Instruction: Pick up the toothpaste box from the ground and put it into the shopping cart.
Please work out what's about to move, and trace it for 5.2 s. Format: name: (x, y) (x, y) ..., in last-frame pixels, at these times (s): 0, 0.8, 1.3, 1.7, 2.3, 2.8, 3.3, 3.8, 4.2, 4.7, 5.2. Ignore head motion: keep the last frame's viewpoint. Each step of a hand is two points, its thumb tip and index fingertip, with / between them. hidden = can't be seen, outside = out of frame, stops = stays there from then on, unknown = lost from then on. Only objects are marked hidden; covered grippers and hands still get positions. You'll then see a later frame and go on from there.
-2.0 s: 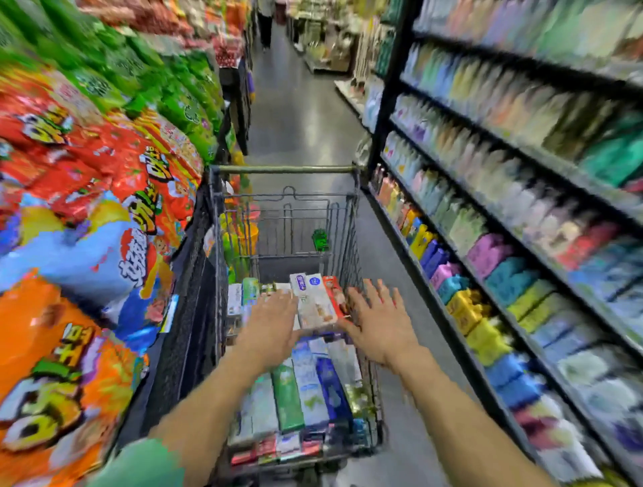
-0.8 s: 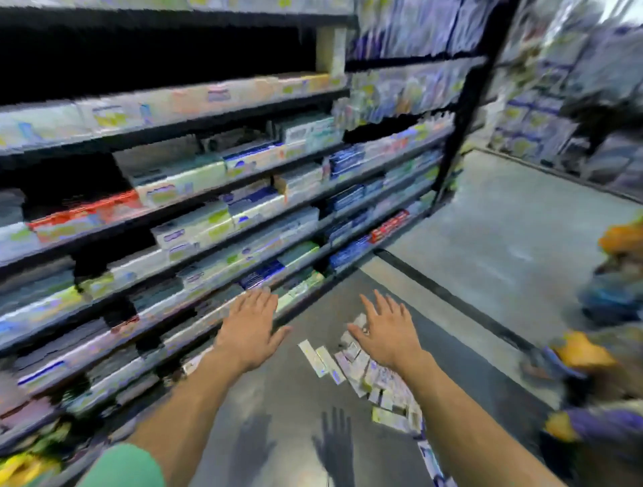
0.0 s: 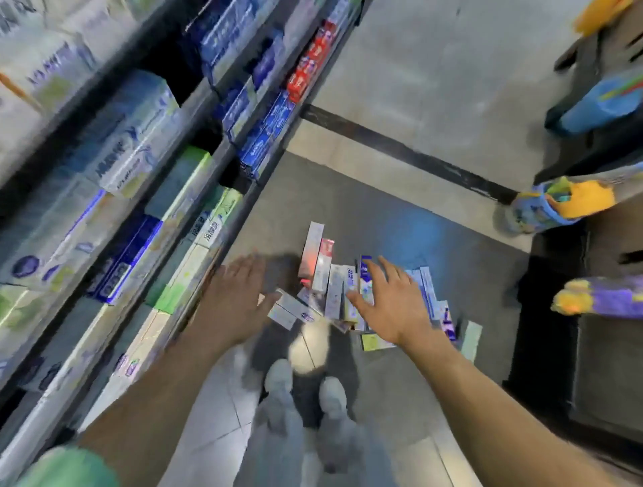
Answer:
white and purple toothpaste box with orange print: (278, 314) (278, 314) (270, 310) (273, 305) (146, 225) hidden hidden hidden hidden hidden hidden
white toothpaste box with green corner and purple plus logo: (296, 306) (296, 306) (295, 306) (300, 290) (246, 185) hidden hidden hidden hidden hidden hidden
left hand: (276, 293)/(252, 275) (275, 319)/(262, 309) (276, 305)/(262, 312) (280, 303)/(267, 304) (197, 231)/(147, 214) unknown
right hand: (352, 288)/(368, 260) (297, 319)/(305, 311) (294, 328)/(305, 318) (304, 312)/(312, 298) (227, 255)/(250, 213) unknown

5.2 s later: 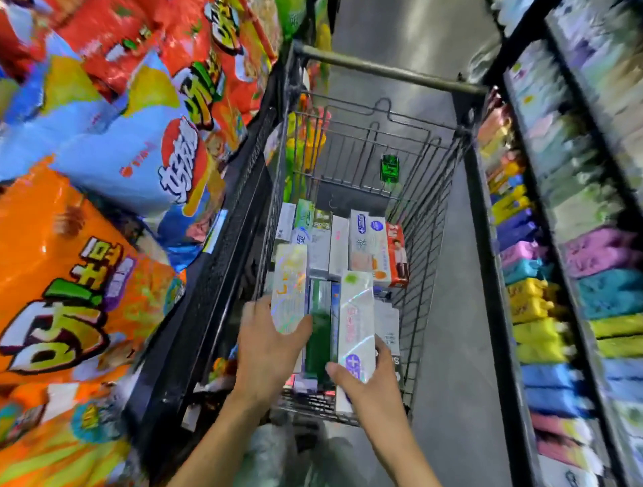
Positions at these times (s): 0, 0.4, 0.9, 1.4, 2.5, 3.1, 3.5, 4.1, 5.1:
white and purple toothpaste box with orange print: (290, 296) (296, 222) (295, 211) (300, 206) (289, 212) hidden hidden hidden hidden
white toothpaste box with green corner and purple plus logo: (356, 339) (345, 274) (343, 235) (323, 226) (311, 207) hidden hidden hidden hidden
left hand: (308, 317)/(291, 308) (304, 244)/(286, 241) (300, 231)/(286, 228) (296, 224)/(286, 198) (327, 254)/(319, 226) outside unknown
right hand: (329, 366)/(364, 330) (324, 305)/(347, 285) (328, 262)/(340, 252) (321, 239)/(329, 230) (369, 257)/(387, 238) outside unknown

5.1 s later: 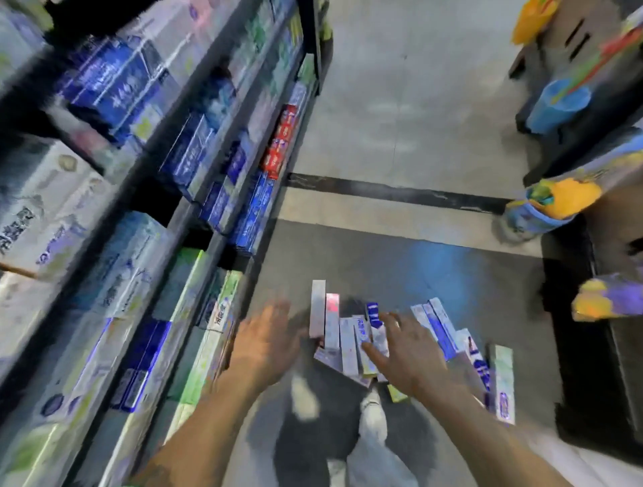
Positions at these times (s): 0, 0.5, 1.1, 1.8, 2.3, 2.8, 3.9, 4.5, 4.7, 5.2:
long pale pink and white toothpaste box: (318, 308) (318, 308) (318, 309) (320, 289) (324, 302) hidden hidden hidden hidden hidden
red and white SP-1 toothpaste box: (333, 321) (333, 321) (333, 323) (342, 297) (385, 331) hidden hidden hidden hidden hidden
left hand: (303, 327)/(287, 301) (313, 315)/(304, 303) (320, 300)/(318, 308) (324, 281)/(319, 283) (352, 289)/(331, 273) unknown
right hand: (362, 339)/(378, 317) (333, 322)/(344, 314) (324, 304)/(334, 310) (341, 281)/(336, 282) (400, 270)/(385, 273) unknown

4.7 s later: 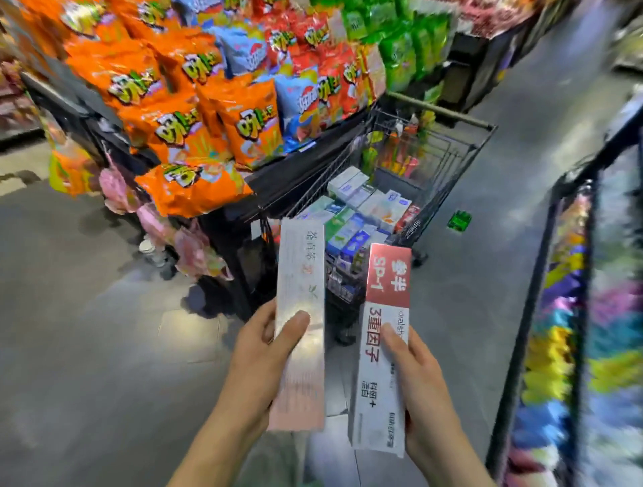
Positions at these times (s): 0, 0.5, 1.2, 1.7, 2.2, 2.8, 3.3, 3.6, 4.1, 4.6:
long pale pink and white toothpaste box: (299, 323) (315, 190) (351, 144) (370, 173) (365, 184) (367, 182) (367, 182) (367, 182) (367, 182) hidden
red and white SP-1 toothpaste box: (383, 348) (362, 223) (378, 174) (381, 194) (383, 191) (376, 196) (377, 189) (377, 189) (377, 189) hidden
left hand: (306, 319)/(302, 304) (332, 193)/(326, 194) (358, 157)/(350, 154) (372, 185)/(359, 184) (367, 188)/(364, 182) (366, 186)/(364, 180) (370, 186)/(371, 176) (378, 173)/(376, 172) (413, 172)/(435, 156) outside
right hand: (380, 329)/(369, 319) (346, 219)/(362, 218) (364, 174)/(380, 175) (367, 192)/(385, 198) (386, 188)/(393, 192) (383, 193)/(384, 203) (375, 193)/(387, 195) (388, 174)/(407, 179) (426, 194)/(467, 201) outside

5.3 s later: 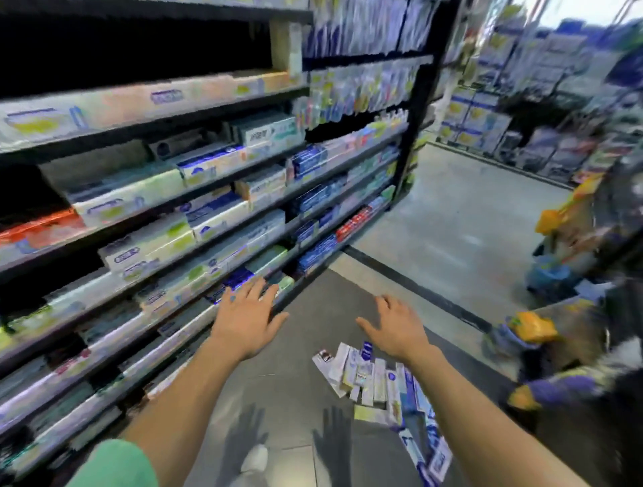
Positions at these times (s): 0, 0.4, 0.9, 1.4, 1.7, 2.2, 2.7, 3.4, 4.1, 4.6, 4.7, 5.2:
iridescent white toothpaste box with pink lettering: (339, 362) (339, 362) (339, 362) (339, 362) (339, 362) (341, 358) (361, 304) (422, 174) (472, 165) (523, 259) (546, 316) hidden
silver and yellow toothpaste box with blue lettering: (351, 369) (351, 369) (351, 369) (351, 369) (351, 369) (352, 362) (374, 311) (474, 192) (537, 205) (552, 356) (577, 466) hidden
left hand: (290, 310)/(275, 284) (321, 286)/(318, 267) (347, 311)/(338, 307) (341, 358)/(336, 354) (343, 365)/(339, 364) (344, 362)/(342, 363) (366, 311)/(360, 309) (428, 185)/(422, 182) (466, 179)/(473, 176) (484, 267)/(512, 276) (498, 323)/(528, 334) unknown
right hand: (358, 315)/(376, 296) (369, 304)/(389, 302) (370, 337)/(381, 339) (354, 368)/(364, 372) (341, 375)/(355, 380) (343, 371)/(352, 373) (357, 317)/(363, 319) (444, 194)/(457, 206) (486, 198)/(507, 218) (462, 300)/(504, 368) (470, 382)/(513, 453) unknown

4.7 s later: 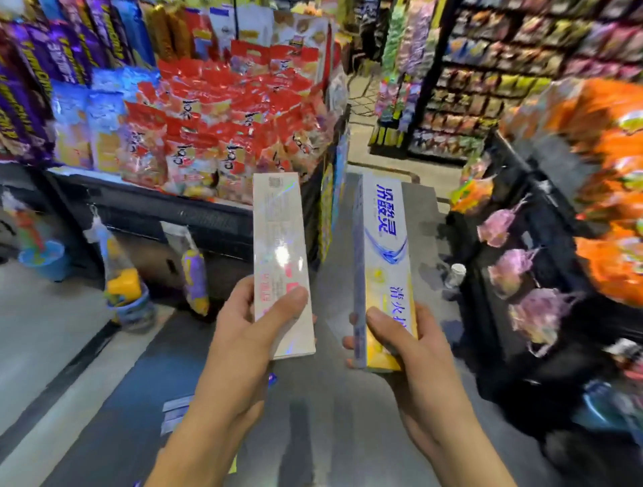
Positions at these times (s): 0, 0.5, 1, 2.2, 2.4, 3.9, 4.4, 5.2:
iridescent white toothpaste box with pink lettering: (282, 264) (631, 283) outside outside outside outside outside hidden
silver and yellow toothpaste box with blue lettering: (385, 272) outside outside outside outside outside outside hidden
left hand: (308, 298)/(293, 280) outside/(621, 300) outside outside outside outside outside outside
right hand: (367, 322)/(372, 303) outside outside outside outside outside outside outside

